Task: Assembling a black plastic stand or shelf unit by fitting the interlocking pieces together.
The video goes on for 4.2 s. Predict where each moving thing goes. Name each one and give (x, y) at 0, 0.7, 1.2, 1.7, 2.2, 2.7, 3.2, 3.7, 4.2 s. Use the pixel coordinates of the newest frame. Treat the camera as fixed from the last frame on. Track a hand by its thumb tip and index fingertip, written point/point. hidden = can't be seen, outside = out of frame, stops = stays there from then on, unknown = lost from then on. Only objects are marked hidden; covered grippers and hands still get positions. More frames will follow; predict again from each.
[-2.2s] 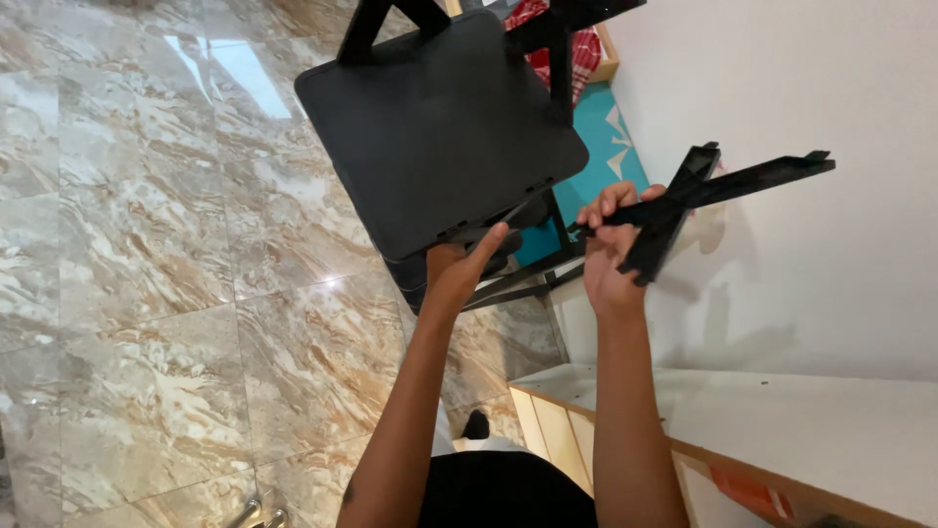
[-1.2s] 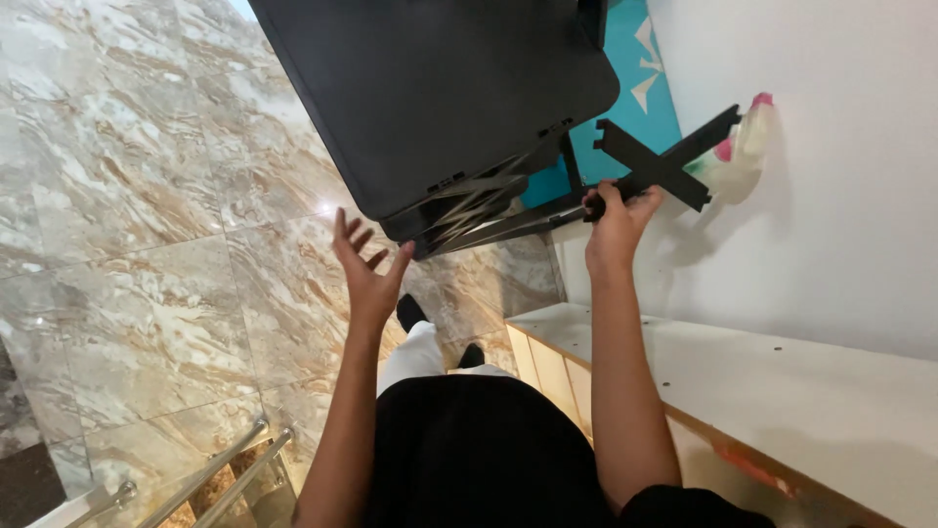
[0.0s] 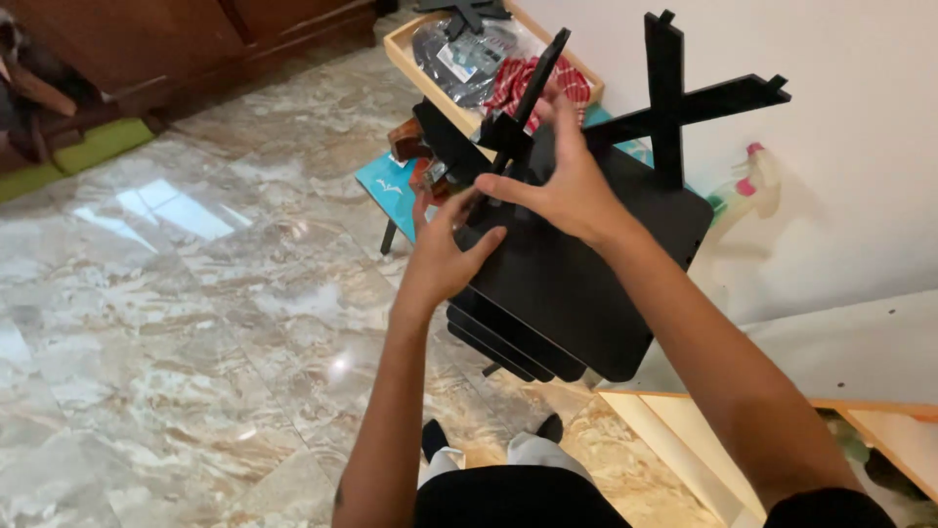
black square shelf panel: (594, 271) (588, 256) (583, 260) (563, 258) (575, 263) (553, 280) (571, 276) (579, 276) (584, 278)
black X-shaped brace: (513, 129) (482, 127) (522, 144) (510, 85) (781, 210) (745, 141) (702, 114) (741, 124) (719, 120)
black X-shaped brace: (667, 111) (667, 111) (667, 111) (667, 111) (667, 111) (667, 111) (692, 134) (723, 144) (715, 137)
left hand: (498, 232)/(470, 187) (489, 237)/(480, 201) (490, 229)/(475, 191) (489, 223)/(475, 189) (553, 210)/(540, 143) (638, 200)/(592, 116) (659, 199)/(611, 108) (669, 196)/(616, 114) (675, 197)/(629, 79)
right hand: (492, 183)/(552, 85) (476, 124)/(491, 107) (510, 116)/(515, 122) (500, 13)/(503, 40) (713, 215)/(749, 207) (724, 179)/(684, 138) (674, 159)/(640, 128) (713, 166)/(686, 127) (700, 157)/(673, 116)

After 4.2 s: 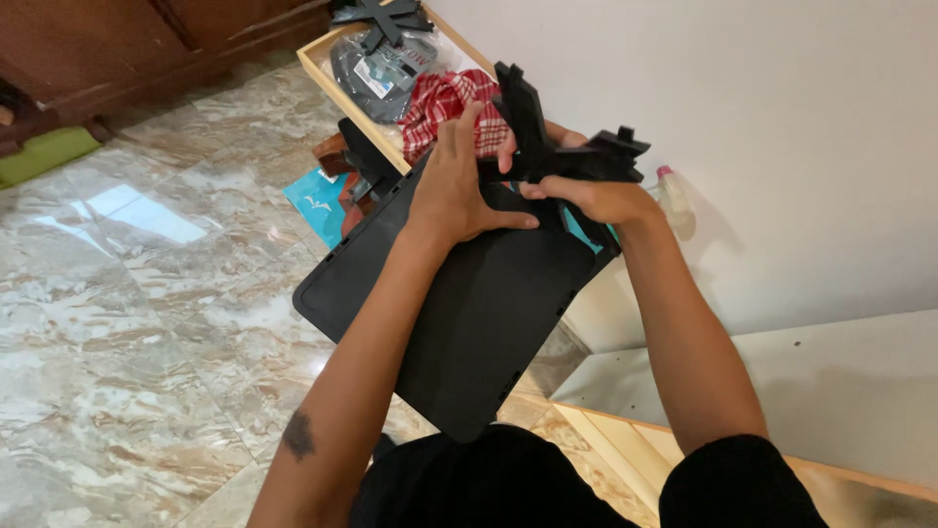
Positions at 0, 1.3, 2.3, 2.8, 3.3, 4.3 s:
black square shelf panel: (462, 301) (444, 297) (472, 289) (471, 299) (421, 282) (397, 287)
black tiered plastic stand: hidden hidden hidden (397, 250) (335, 252) (327, 253)
black X-shaped brace: (545, 151) (566, 146) (524, 202) stops
black X-shaped brace: (564, 164) (581, 154) hidden hidden hidden hidden
left hand: (534, 224)/(474, 101) (524, 230)/(485, 120) (462, 165)/(469, 145) (432, 196)/(449, 176) (425, 209)/(448, 183) (434, 206)/(454, 200)
right hand: (532, 189)/(504, 144) (559, 161)/(567, 142) (571, 176)/(560, 166) (463, 178)/(488, 183) (418, 155)/(441, 168) (449, 156)/(458, 192)

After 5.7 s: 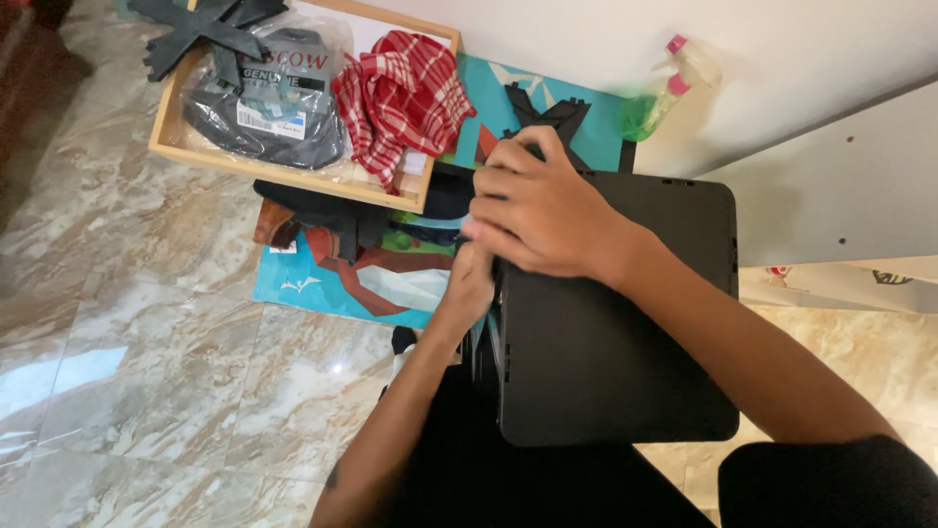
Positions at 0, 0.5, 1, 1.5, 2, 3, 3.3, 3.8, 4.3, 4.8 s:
black square shelf panel: (616, 311) (637, 303) (634, 307) (637, 302) (628, 330) (598, 336) (592, 335) (607, 338) (609, 331) (606, 328)
black tiered plastic stand: (488, 345) (487, 237) (490, 237) (496, 245) (483, 317) (469, 345) (455, 350) (474, 346) (477, 341) (468, 339)
left hand: (483, 240)/(506, 249) (486, 309)/(493, 292) (494, 319)/(499, 303) (507, 314)/(504, 299) (432, 225)/(443, 227) (607, 219)/(631, 203) (600, 216)/(616, 203) (601, 213)/(605, 202) (600, 224)/(594, 216) (568, 220)/(587, 205)
right hand: (472, 226)/(490, 221) (479, 352)/(482, 328) (482, 339)/(486, 328) (486, 370)/(487, 347) (642, 205)/(644, 197) (685, 148)/(682, 184) (683, 150)/(679, 184) (624, 177)/(634, 195) (623, 176)/(620, 189) (623, 182)/(632, 197)

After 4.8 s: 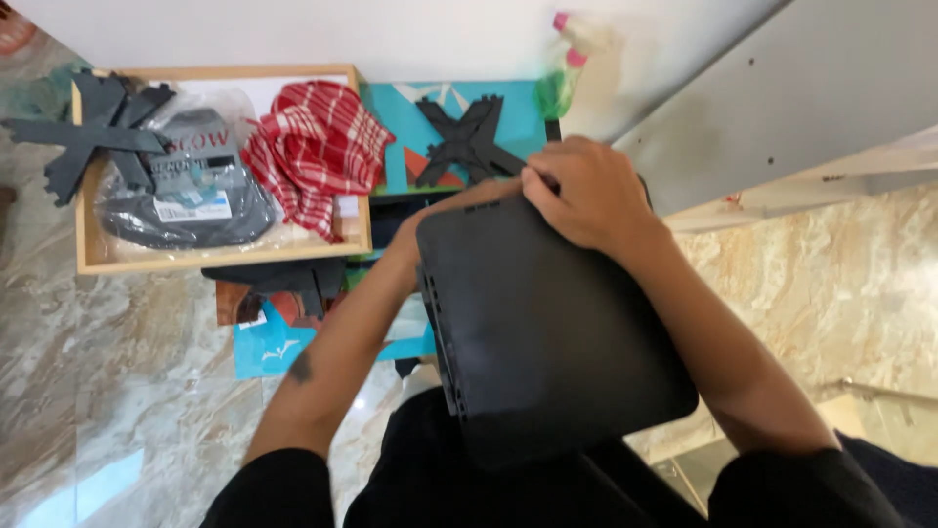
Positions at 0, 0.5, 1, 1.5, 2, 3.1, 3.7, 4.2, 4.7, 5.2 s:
black square shelf panel: (551, 320) (538, 329) (532, 331) (526, 339) (541, 341) (534, 323) (554, 342) (537, 359) (545, 352) (536, 342)
black tiered plastic stand: (437, 352) (416, 358) (408, 359) (405, 358) (428, 375) hidden (402, 370) (390, 412) (384, 407) (595, 325)
left hand: (503, 213)/(519, 193) (519, 233)/(545, 225) (539, 229)/(561, 230) (534, 220)/(563, 220) (541, 223)/(570, 217) (518, 207)/(544, 195) (617, 196)/(622, 158) (649, 208)/(603, 218) (664, 198)/(615, 210) (685, 159)/(617, 165)
right hand: (530, 175)/(545, 185) (549, 138)/(552, 154) (564, 134)/(569, 181) (576, 122)/(580, 169) (539, 159)/(544, 163) (570, 176)/(545, 163) (631, 235)/(589, 222) (611, 234)/(583, 232) (605, 234)/(580, 232) (624, 238)/(593, 234)

